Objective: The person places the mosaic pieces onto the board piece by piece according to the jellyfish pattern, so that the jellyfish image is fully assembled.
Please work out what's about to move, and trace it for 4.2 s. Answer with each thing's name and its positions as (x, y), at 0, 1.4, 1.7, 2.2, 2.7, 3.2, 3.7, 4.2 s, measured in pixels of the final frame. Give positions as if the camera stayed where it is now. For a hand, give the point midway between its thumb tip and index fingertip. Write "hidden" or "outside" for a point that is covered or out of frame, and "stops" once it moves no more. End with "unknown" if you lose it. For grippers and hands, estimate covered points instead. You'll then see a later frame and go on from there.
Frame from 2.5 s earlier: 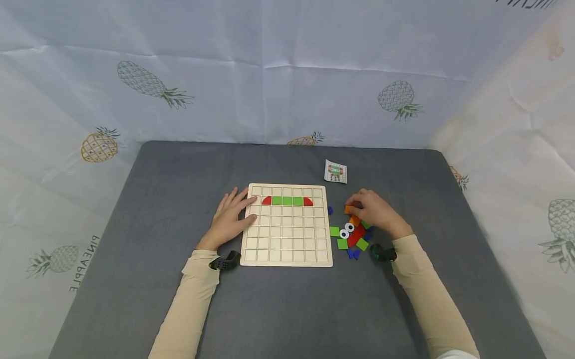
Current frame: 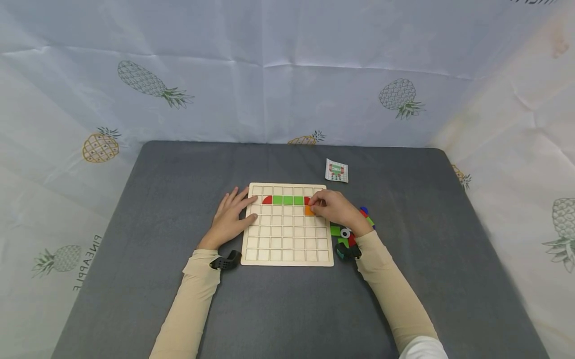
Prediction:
red quarter-circle tile: (362, 214) (362, 214) (362, 214) (362, 214) (362, 214) (363, 213) (356, 207) (341, 202)
right hand: (310, 209) (346, 201) (358, 200) (364, 209) (362, 214) (365, 216) (358, 208) (342, 203)

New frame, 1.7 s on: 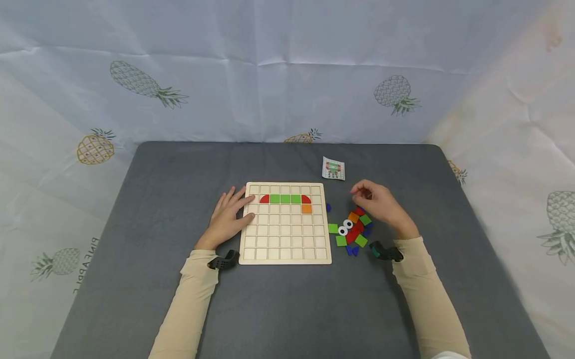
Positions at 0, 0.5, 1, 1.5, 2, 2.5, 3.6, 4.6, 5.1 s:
red quarter-circle tile: (359, 211) (359, 211) (359, 211) (359, 210) (353, 204) (337, 200) (308, 218) stops
right hand: (354, 197) (360, 206) (359, 211) (362, 213) (355, 205) (338, 201) (311, 219) (308, 218) (314, 219)

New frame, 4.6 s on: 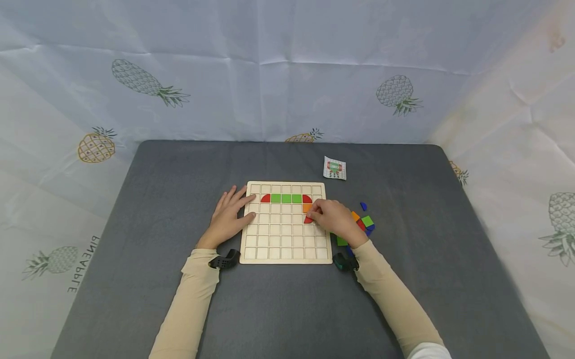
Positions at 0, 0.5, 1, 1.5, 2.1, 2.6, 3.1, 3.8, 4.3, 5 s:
round white eye tile: (348, 223) (348, 223) (348, 223) (348, 223) (348, 223) (348, 223) (348, 223) (348, 223) (351, 222) (343, 202)
right hand: (309, 218) (316, 219) (314, 218) (320, 203) (312, 202) (329, 193) (353, 198) (348, 223) (349, 224) (342, 202)

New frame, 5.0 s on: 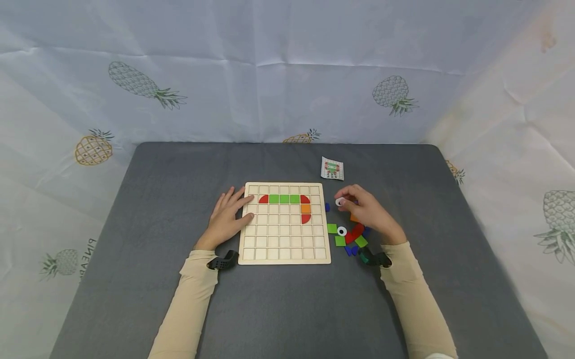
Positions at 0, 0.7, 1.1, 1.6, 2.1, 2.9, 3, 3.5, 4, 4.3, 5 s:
round white eye tile: (341, 201) (323, 195) (310, 192) (299, 199) (294, 208) stops
right hand: (340, 202) (324, 194) (311, 192) (299, 198) (295, 207) (295, 209) (295, 210) (295, 210) (303, 203) (318, 209) (330, 221)

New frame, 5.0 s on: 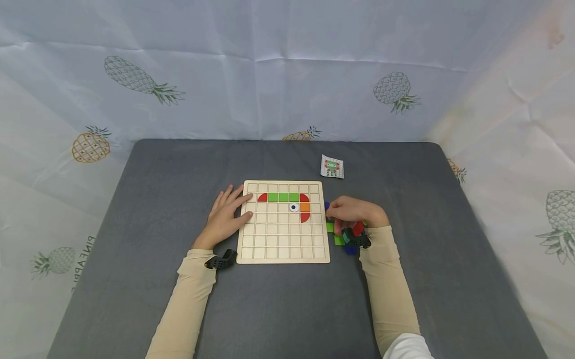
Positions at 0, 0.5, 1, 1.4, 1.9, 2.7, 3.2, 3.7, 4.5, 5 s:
round white eye tile: hidden hidden (344, 213) (342, 208) (333, 189) (324, 183) (310, 187) (284, 191) (272, 207) (271, 208)
right hand: (329, 220) (334, 212) (345, 212) (341, 209) (332, 189) (325, 181) (310, 186) (285, 190) (270, 205) (270, 206)

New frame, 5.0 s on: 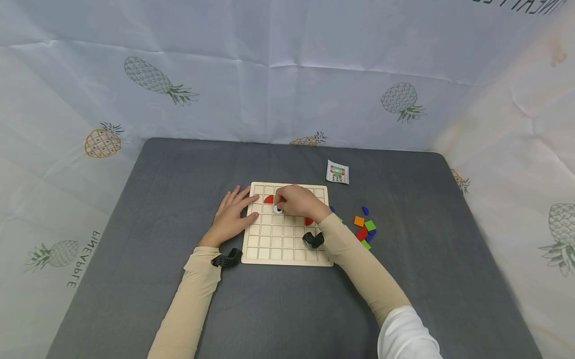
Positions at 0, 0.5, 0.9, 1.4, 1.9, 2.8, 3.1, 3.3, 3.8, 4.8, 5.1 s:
green square tile: (337, 220) (337, 220) (337, 220) (337, 220) (337, 220) (337, 220) (336, 220) (336, 219) (335, 218) (312, 202) (303, 204)
right hand: (277, 207) (276, 207) (276, 207) (285, 210) (324, 201) (340, 214) (340, 220) (339, 223) (337, 221) (314, 203) (305, 203)

